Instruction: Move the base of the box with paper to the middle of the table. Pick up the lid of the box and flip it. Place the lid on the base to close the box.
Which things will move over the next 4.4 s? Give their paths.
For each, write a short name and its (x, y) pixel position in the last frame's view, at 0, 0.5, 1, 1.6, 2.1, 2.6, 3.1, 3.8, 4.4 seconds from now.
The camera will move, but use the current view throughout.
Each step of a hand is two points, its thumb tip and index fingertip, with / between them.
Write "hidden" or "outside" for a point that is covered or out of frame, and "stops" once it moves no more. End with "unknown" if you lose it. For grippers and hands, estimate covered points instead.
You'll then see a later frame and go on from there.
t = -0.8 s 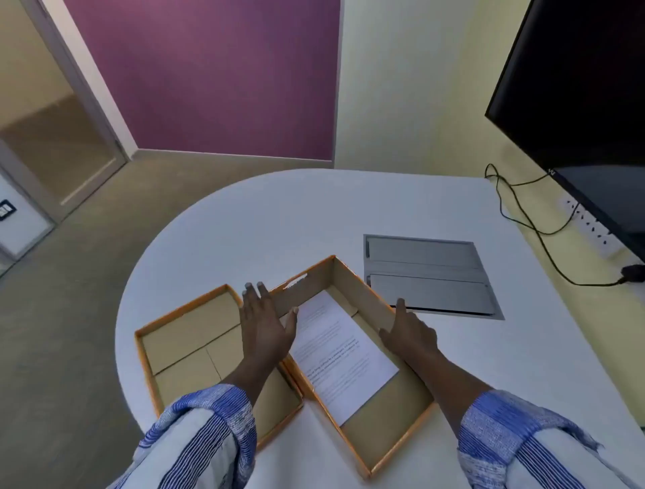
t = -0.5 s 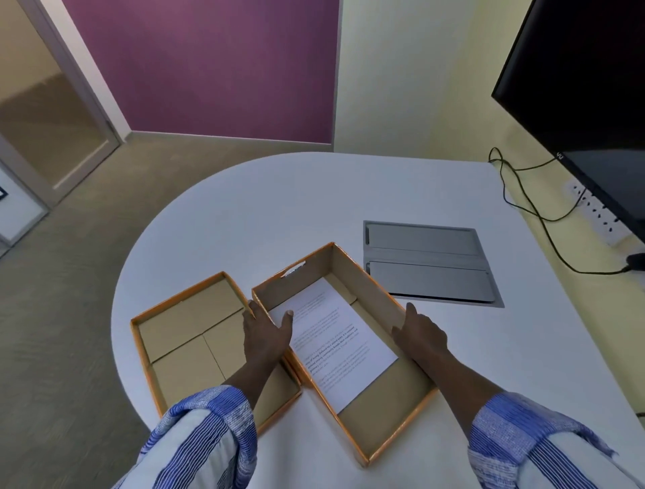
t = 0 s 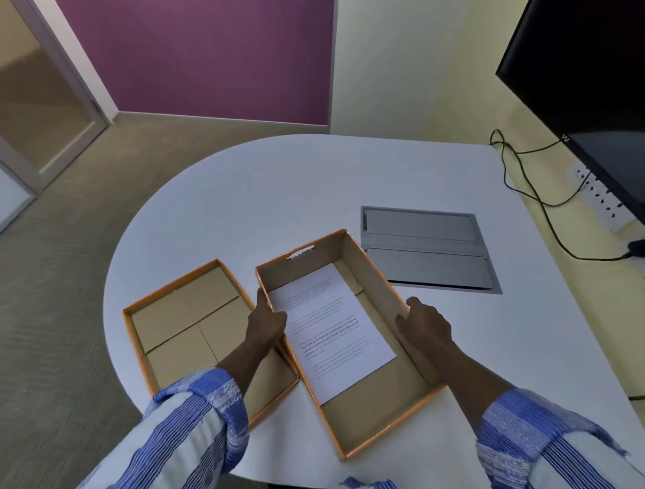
orange cardboard box base with paper: (348, 338) (361, 350) (352, 335) stops
orange box lid: (207, 341) (207, 341) (207, 341) (200, 356) (199, 330) (205, 275) (276, 293) (368, 342) (369, 340)
left hand: (284, 313)/(270, 285) (316, 287)/(313, 267) (271, 281)/(260, 275) (157, 368)/(138, 375) (148, 320)/(149, 332) (172, 268)/(195, 279) (222, 284)/(232, 297) (315, 310)/(301, 313) (312, 362)/(295, 373)
right hand: (401, 315)/(409, 310) (420, 333)/(423, 325) (347, 304)/(368, 277) (227, 347)/(253, 315) (178, 337)/(202, 312) (200, 276)/(208, 278) (318, 265)/(310, 264) (430, 349)/(420, 342) (417, 386)/(419, 369)

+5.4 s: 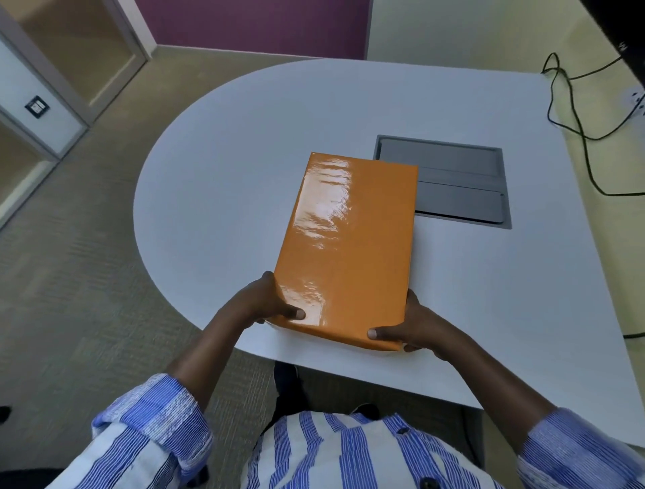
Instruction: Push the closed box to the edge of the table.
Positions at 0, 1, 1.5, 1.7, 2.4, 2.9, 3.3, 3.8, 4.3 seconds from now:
orange box lid: (350, 247) (350, 255) (353, 255) (352, 257) (344, 256) (391, 268) (489, 274) (581, 299) (616, 310)
left hand: (303, 314)/(279, 280) (324, 147)/(326, 165) (326, 158)/(320, 168) (326, 158)/(320, 168) (300, 209)/(320, 222) (348, 230)/(355, 241) (442, 235)/(431, 239) (527, 255)/(507, 259) (556, 264)/(533, 269)
right hand: (367, 333)/(394, 288) (387, 163)/(401, 175) (396, 167)/(412, 176) (396, 167)/(416, 179) (385, 214)/(396, 238) (439, 220)/(443, 243) (492, 259)/(537, 240) (541, 301)/(578, 275) (573, 311)/(611, 286)

